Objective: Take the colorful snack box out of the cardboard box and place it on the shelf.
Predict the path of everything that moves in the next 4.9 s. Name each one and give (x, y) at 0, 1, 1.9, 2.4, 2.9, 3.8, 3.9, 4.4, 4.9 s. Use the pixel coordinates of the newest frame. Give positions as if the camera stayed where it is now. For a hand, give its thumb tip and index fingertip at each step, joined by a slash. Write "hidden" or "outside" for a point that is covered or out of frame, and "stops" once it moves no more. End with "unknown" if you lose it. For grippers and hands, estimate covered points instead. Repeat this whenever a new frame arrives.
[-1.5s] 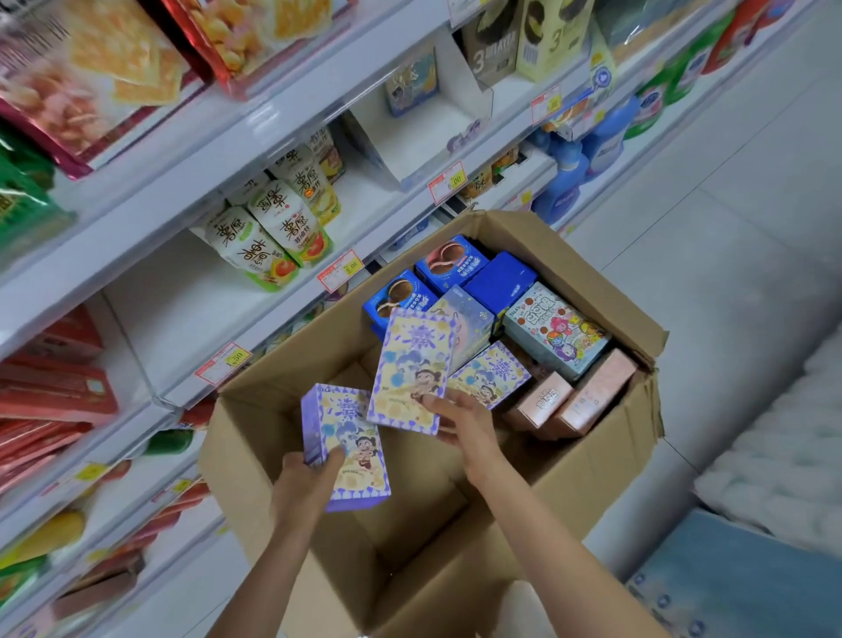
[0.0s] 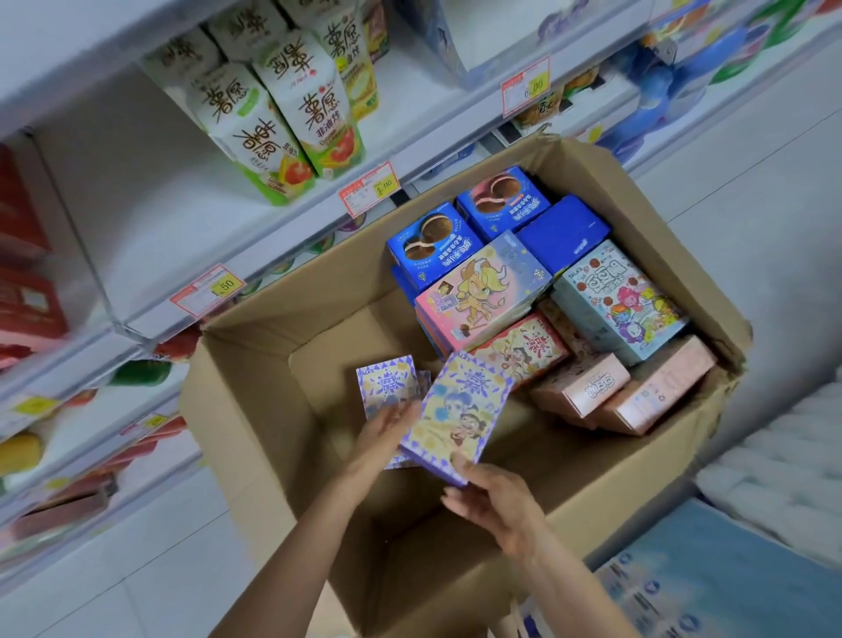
purple and yellow cartoon snack box: (458, 416) (399, 406) outside outside hidden hidden hidden hidden hidden
red cartoon snack box: (521, 351) (510, 364) outside outside outside hidden hidden hidden hidden
left hand: (420, 411)/(419, 411) (382, 443)/(362, 434) outside outside outside unknown
right hand: (449, 467)/(450, 472) (487, 387)/(496, 390) outside outside outside unknown

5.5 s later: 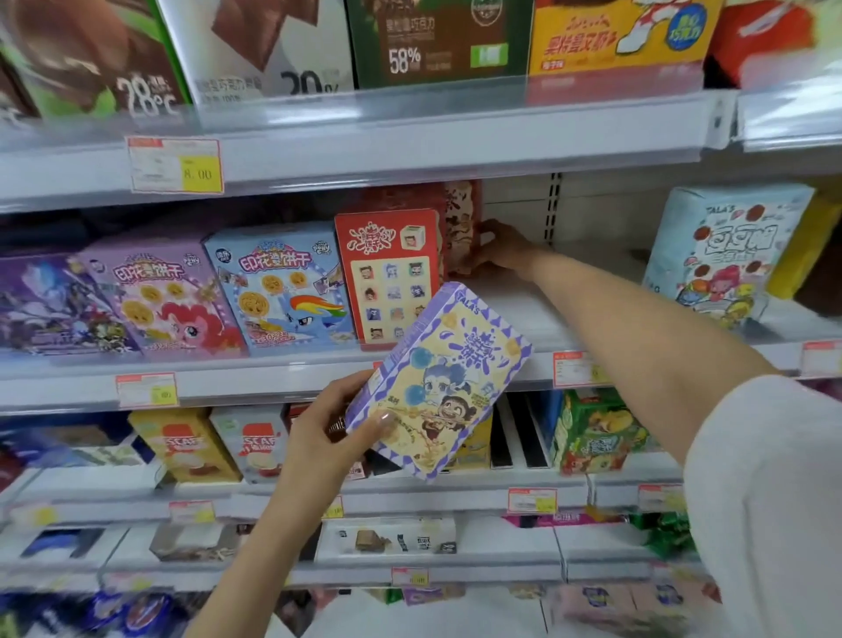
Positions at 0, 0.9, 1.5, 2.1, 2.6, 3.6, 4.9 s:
purple and yellow cartoon snack box: (441, 379) (460, 330) (541, 262) (532, 275) (487, 283) (486, 283) hidden
left hand: (398, 416)/(383, 380) (408, 372)/(406, 351) (446, 372)/(435, 351) (402, 348)/(361, 318) (402, 345)/(357, 317) (392, 359)/(357, 322) unknown
right hand: (461, 270)/(471, 234) (528, 275)/(510, 250) (559, 275)/(572, 254) (553, 298)/(559, 259) (510, 301)/(514, 264) (513, 307)/(517, 268) unknown

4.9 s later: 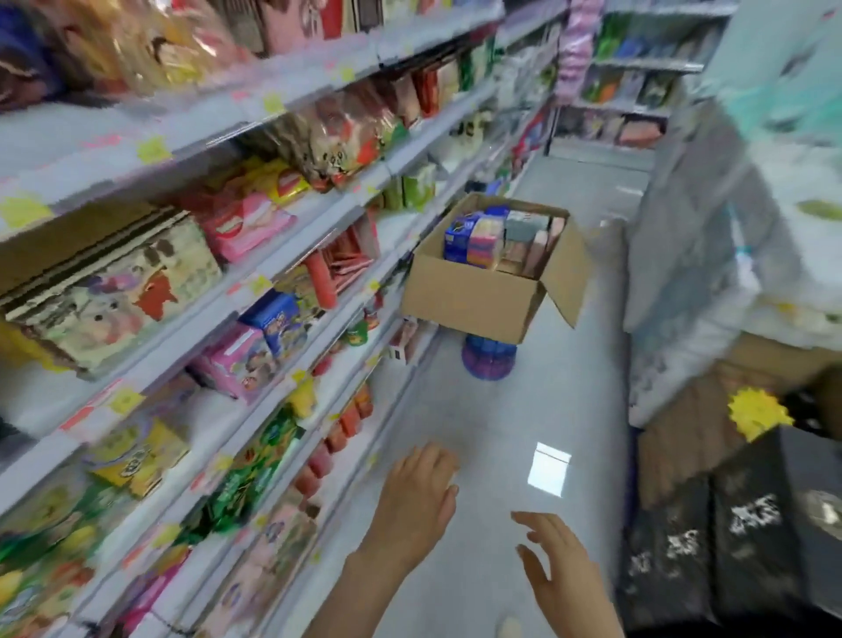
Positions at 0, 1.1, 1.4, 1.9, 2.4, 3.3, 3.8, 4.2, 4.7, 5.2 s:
purple and yellow cartoon snack box: hidden (488, 276) (488, 276) (480, 275) (484, 272) (461, 241) (462, 239) (466, 231) (444, 243) (366, 335)
purple and yellow cartoon snack box: hidden (492, 338) (492, 338) (492, 338) (490, 343) (485, 352) (485, 341) (491, 312) (455, 288) (377, 326)
left hand: (452, 487)/(455, 477) (489, 239)/(490, 244) (492, 240)/(492, 239) (477, 244)/(475, 251) (485, 253)/(482, 254) (467, 247)/(457, 253) (469, 247)/(457, 252) (473, 240)/(462, 247) (452, 257)/(441, 265) (371, 365)/(373, 356)
right hand: (511, 555)/(500, 511) (521, 252)/(509, 248) (513, 254)/(503, 252) (486, 294)/(496, 277) (488, 289)/(501, 276) (491, 297)/(502, 295) (489, 283)/(495, 284) (501, 253)/(501, 251) (491, 233)/(475, 237) (441, 282)/(411, 285)

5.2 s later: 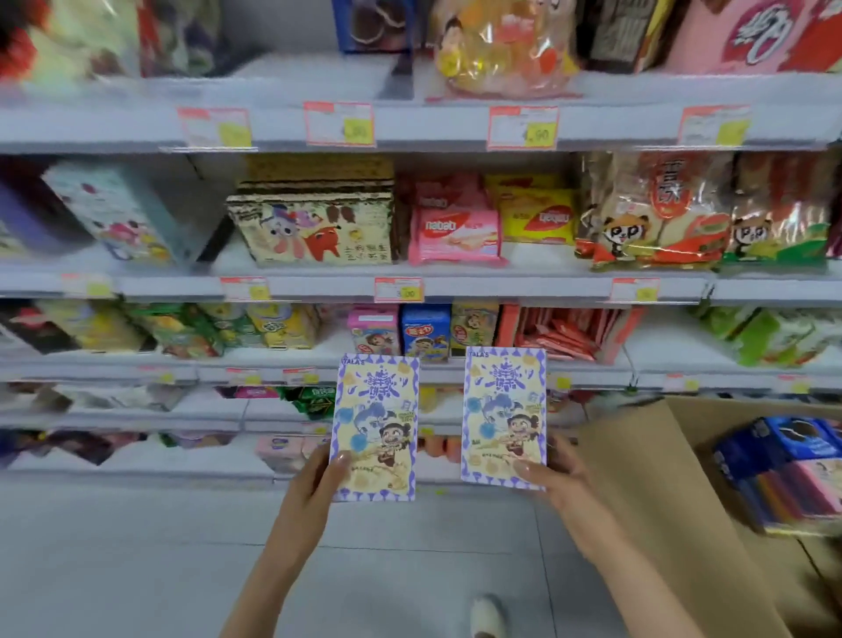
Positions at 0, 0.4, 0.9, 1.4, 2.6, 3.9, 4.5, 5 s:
purple and yellow cartoon snack box: (376, 428) (176, 408) (7, 335) outside outside (28, 213) (56, 210) (44, 213)
purple and yellow cartoon snack box: (504, 417) (325, 384) (144, 342) (60, 321) (83, 209) hidden hidden hidden
left hand: (345, 457)/(358, 451) (146, 446)/(165, 447) outside outside outside outside outside outside
right hand: (516, 479)/(512, 434) (328, 425)/(338, 400) (139, 363)/(166, 346) (51, 344)/(65, 319) (51, 226)/(72, 208) outside/(41, 240) (37, 238)/(77, 227) (24, 250)/(66, 235)

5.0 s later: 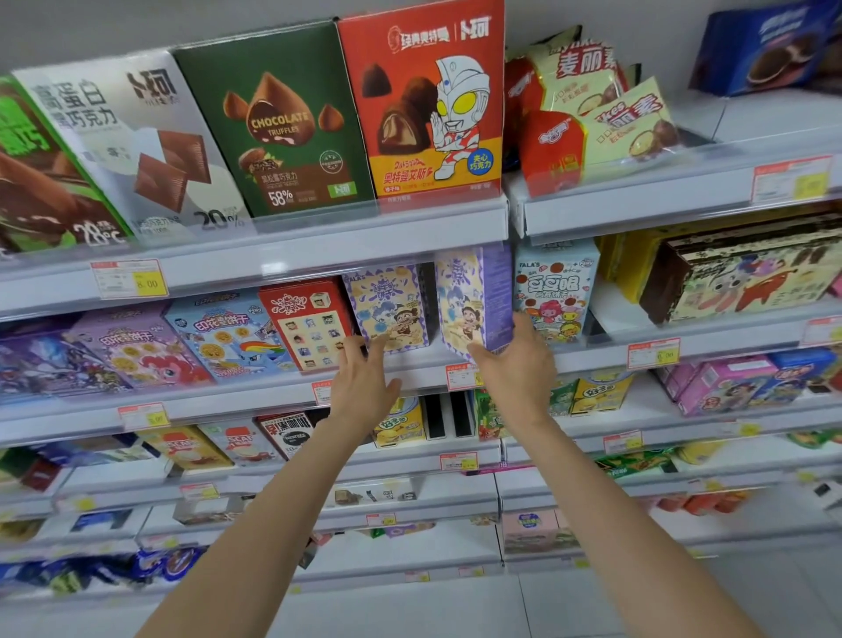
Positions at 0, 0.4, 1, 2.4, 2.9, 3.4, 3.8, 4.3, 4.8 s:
purple and yellow cartoon snack box: (474, 300) (455, 313) (363, 418) (408, 364) (382, 309) (389, 312) (394, 308) (385, 308) hidden
left hand: (397, 374)/(381, 330) (395, 366)/(381, 331) (348, 447)/(341, 425) (394, 388)/(383, 373) (354, 378)/(346, 363) (343, 377)/(336, 359) (357, 372)/(354, 356) (485, 451)/(489, 439) outside
right hand: (473, 341)/(506, 319) (468, 353)/(476, 337) (413, 362)/(446, 299) (415, 394)/(427, 354) (403, 328)/(423, 291) (407, 344)/(446, 284) (413, 342)/(425, 291) (527, 446)/(516, 406) outside

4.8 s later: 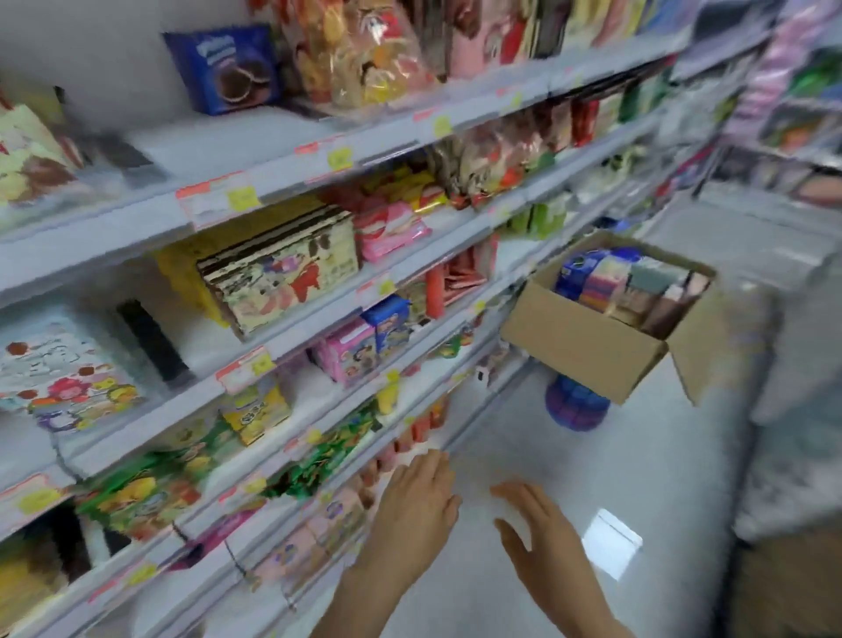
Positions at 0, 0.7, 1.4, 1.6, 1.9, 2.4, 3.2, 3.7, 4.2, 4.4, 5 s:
light blue cartoon snack box: (657, 276) (657, 276) (657, 276) (657, 276) (659, 276) (672, 262) (636, 259) (642, 261) (642, 257) (640, 255) (634, 252)
light blue cartoon snack box: hidden hidden hidden hidden hidden hidden (662, 279) (661, 277) (661, 239) (665, 244) (671, 244)
left hand: (460, 499)/(464, 489) (639, 361)/(642, 358) (688, 250)/(684, 250) (686, 250)/(678, 253) (675, 270)/(647, 293) (686, 257)/(667, 274) (647, 264)/(637, 267) (647, 264)/(641, 268) (649, 257)/(642, 259) (652, 255)/(639, 262) (640, 253)/(628, 254)
right hand: (490, 536)/(483, 490) (681, 372)/(670, 359) (719, 282)/(710, 275) (721, 271)/(709, 267) (707, 272)/(701, 271) (708, 271)/(700, 268) (649, 289)/(651, 268) (656, 289)/(657, 271) (672, 240)/(662, 238) (671, 245)/(666, 234) (680, 246)/(679, 251)

